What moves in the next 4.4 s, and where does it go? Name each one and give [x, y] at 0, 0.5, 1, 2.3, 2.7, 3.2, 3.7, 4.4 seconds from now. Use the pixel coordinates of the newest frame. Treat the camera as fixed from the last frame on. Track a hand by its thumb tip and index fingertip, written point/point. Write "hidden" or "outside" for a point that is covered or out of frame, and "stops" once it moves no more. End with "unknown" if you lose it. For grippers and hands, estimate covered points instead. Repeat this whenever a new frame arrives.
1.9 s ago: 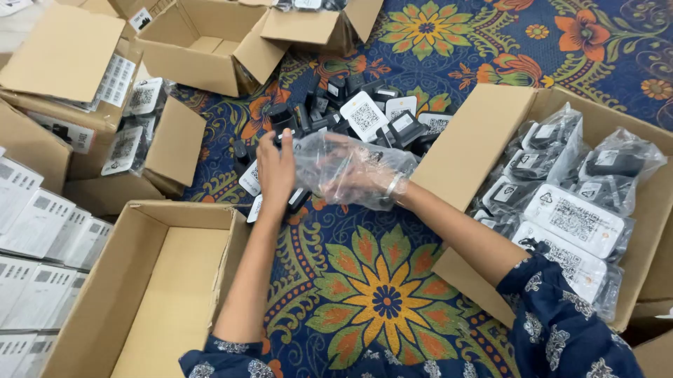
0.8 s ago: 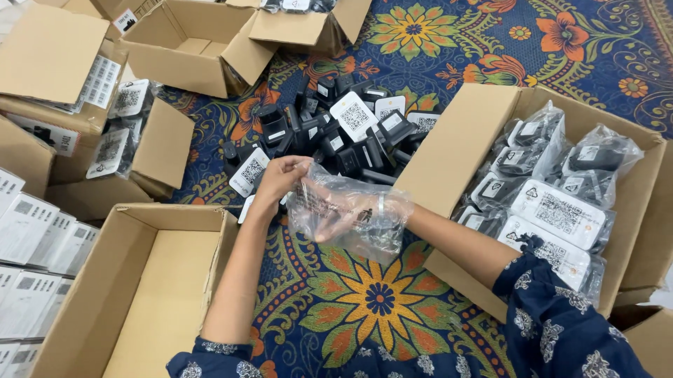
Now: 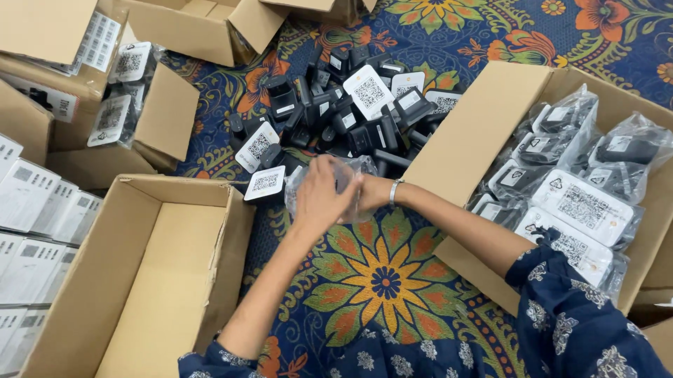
black QR payment speaker with white face: [265, 184] [265, 184] [258, 180] [369, 75] [336, 115] [355, 169] [318, 183] [330, 249]
clear plastic bag: [331, 187] [300, 195] [254, 162] [272, 178] [314, 167] [328, 191] [321, 177] [334, 237]
left hand: [360, 178]/[329, 162] [261, 189]/[266, 186] [224, 163]/[219, 154] [252, 137]/[245, 135] [310, 110]/[299, 113] [318, 115]/[311, 120] [368, 158]/[362, 156] [326, 194]/[329, 189]
right hand: [348, 218]/[331, 165] [333, 147]/[324, 149] [275, 181]/[274, 190] [421, 73]/[394, 93] [408, 79]/[381, 97] [382, 132]/[383, 141] [362, 169]/[356, 175] [343, 207]/[338, 204]

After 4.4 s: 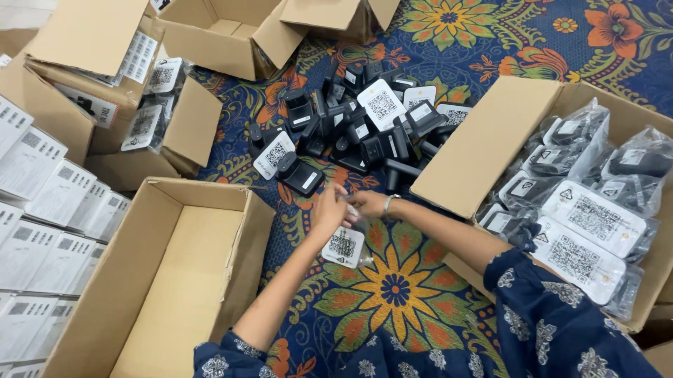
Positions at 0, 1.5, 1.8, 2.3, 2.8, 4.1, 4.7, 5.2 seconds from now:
black QR payment speaker with white face: [343, 246] [347, 232] [344, 232] [335, 148] [584, 128] [591, 157] [626, 175] [626, 175]
clear plastic bag: [346, 239] [349, 222] [348, 227] [338, 146] [585, 118] [592, 157] [626, 175] [626, 175]
clear plastic bag: hidden hidden hidden hidden hidden hidden outside [499, 141]
left hand: [340, 197]/[343, 192] [354, 198]/[345, 190] [356, 225]/[348, 207] [310, 138]/[301, 149] [543, 141]/[530, 127] [581, 189]/[592, 174] [566, 137]/[554, 130] [450, 96]/[453, 89]
right hand: [356, 211]/[351, 208] [349, 201]/[350, 199] [353, 209]/[351, 210] [388, 145]/[382, 154] [602, 116]/[563, 121] outside outside [576, 159]/[556, 156]

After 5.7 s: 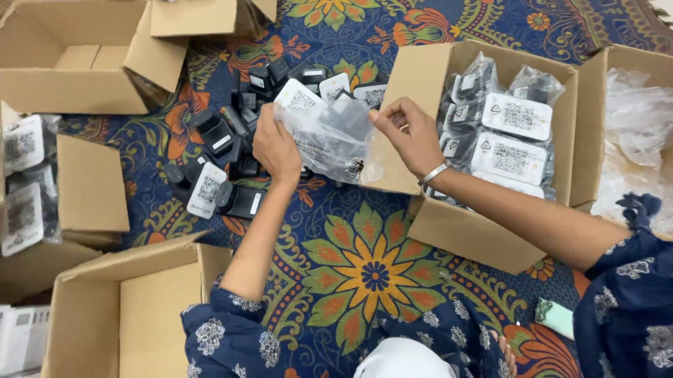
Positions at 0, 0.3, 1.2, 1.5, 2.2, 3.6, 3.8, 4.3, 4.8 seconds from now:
black QR payment speaker with white face: [241, 200] [241, 200] [241, 200] [241, 200] [225, 210] [275, 179] [270, 196] [262, 217] [265, 225]
clear plastic bag: [328, 136] [316, 151] [280, 212] [270, 214] [165, 189] [257, 216] [253, 229] [261, 217] [270, 215]
left hand: [277, 114]/[276, 105] [256, 136]/[252, 140] [268, 187]/[237, 180] [269, 205]/[240, 188] [154, 195]/[129, 172] [222, 168]/[228, 150] [237, 186]/[245, 159] [278, 189]/[275, 165] [249, 188]/[256, 179]
right hand: [377, 111]/[388, 117] [363, 116]/[371, 127] [290, 164]/[275, 168] [256, 173]/[241, 185] [232, 237]/[225, 200] [306, 161]/[302, 169] [286, 186]/[289, 179] [282, 195]/[285, 192] [307, 214]/[299, 210]

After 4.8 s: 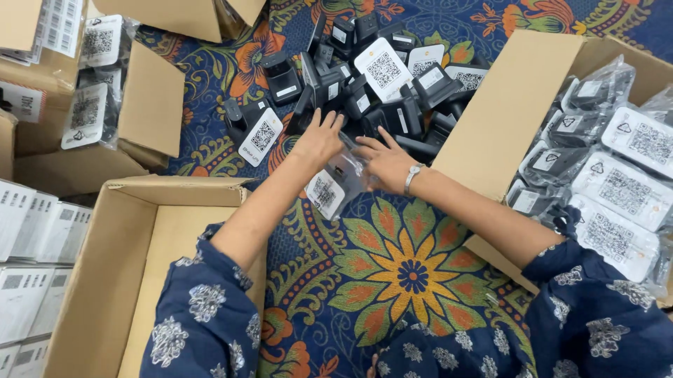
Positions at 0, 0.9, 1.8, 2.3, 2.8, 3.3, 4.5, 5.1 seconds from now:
black QR payment speaker with white face: [327, 191] [327, 198] [368, 117] [653, 70] [616, 88] [607, 88] [621, 103] [621, 103]
clear plastic bag: [336, 183] [332, 186] [370, 118] [669, 58] [615, 88] [606, 88] [621, 103] [621, 103]
clear plastic bag: hidden hidden hidden hidden hidden hidden [532, 118] [350, 136]
left hand: [322, 149]/[330, 142] [334, 145]/[326, 138] [347, 115]/[340, 119] [616, 113]/[604, 80] [555, 96]/[549, 82] [590, 107]/[606, 86] [528, 51]/[520, 24] [288, 127]/[280, 128]
right hand: [375, 191]/[367, 186] [343, 164]/[344, 163] [420, 95]/[426, 127] [637, 88]/[628, 85] [599, 124]/[618, 62] [653, 73]/outside [529, 96]/[527, 87] [442, 97]/[427, 114]

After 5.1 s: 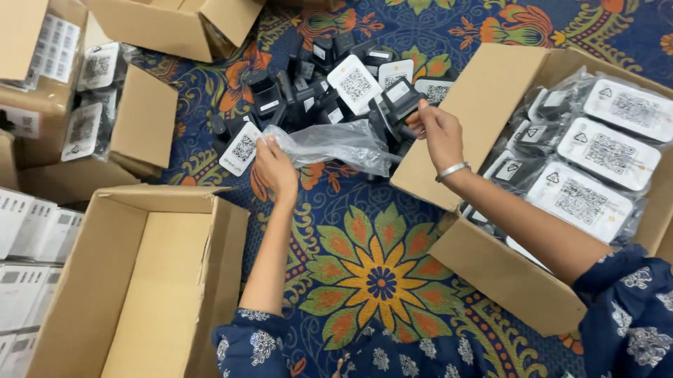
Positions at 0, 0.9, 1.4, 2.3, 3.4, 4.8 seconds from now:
black QR payment speaker with white face: [381, 158] [381, 158] [381, 158] [381, 158] [364, 211] [321, 183]
clear plastic bag: [334, 146] [318, 145] [339, 169] [305, 186] [306, 169] [321, 182]
left hand: [270, 137]/[263, 138] [263, 160]/[261, 162] [282, 157]/[297, 174] [342, 187]/[326, 167] [290, 180]/[292, 161] [351, 192]/[360, 149]
right hand: [421, 104]/[408, 122] [373, 124]/[392, 118] [361, 162]/[345, 127] [347, 148]/[328, 154] [373, 229]/[379, 204] [354, 166]/[349, 172]

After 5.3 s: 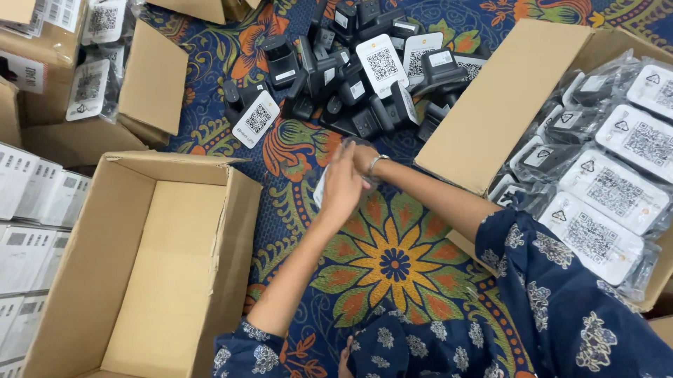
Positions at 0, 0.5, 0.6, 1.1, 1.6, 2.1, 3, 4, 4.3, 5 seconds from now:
black QR payment speaker with white face: [326, 189] [330, 203] [334, 202] [344, 203] [348, 207] [343, 135] [543, 192] [551, 206] stops
clear plastic bag: [334, 183] [337, 189] [342, 185] [346, 193] [349, 205] [347, 135] [551, 192] [551, 206] stops
clear plastic bag: hidden hidden hidden hidden hidden hidden hidden [643, 278] [666, 262] [584, 115]
left hand: [351, 169]/[350, 142] [324, 148]/[329, 145] [315, 140]/[316, 134] [352, 158]/[347, 152] [357, 207]/[354, 182] [318, 131]/[319, 132] [499, 199]/[504, 197] [671, 226]/outside [632, 201]/[646, 195] [519, 87]/[518, 113]
right hand: [345, 166]/[348, 161] [374, 194]/[371, 184] [385, 177]/[384, 173] [363, 164]/[359, 154] [355, 186]/[355, 183] [391, 117]/[401, 136] [491, 214]/[499, 149] [641, 246]/outside [672, 240]/outside outside

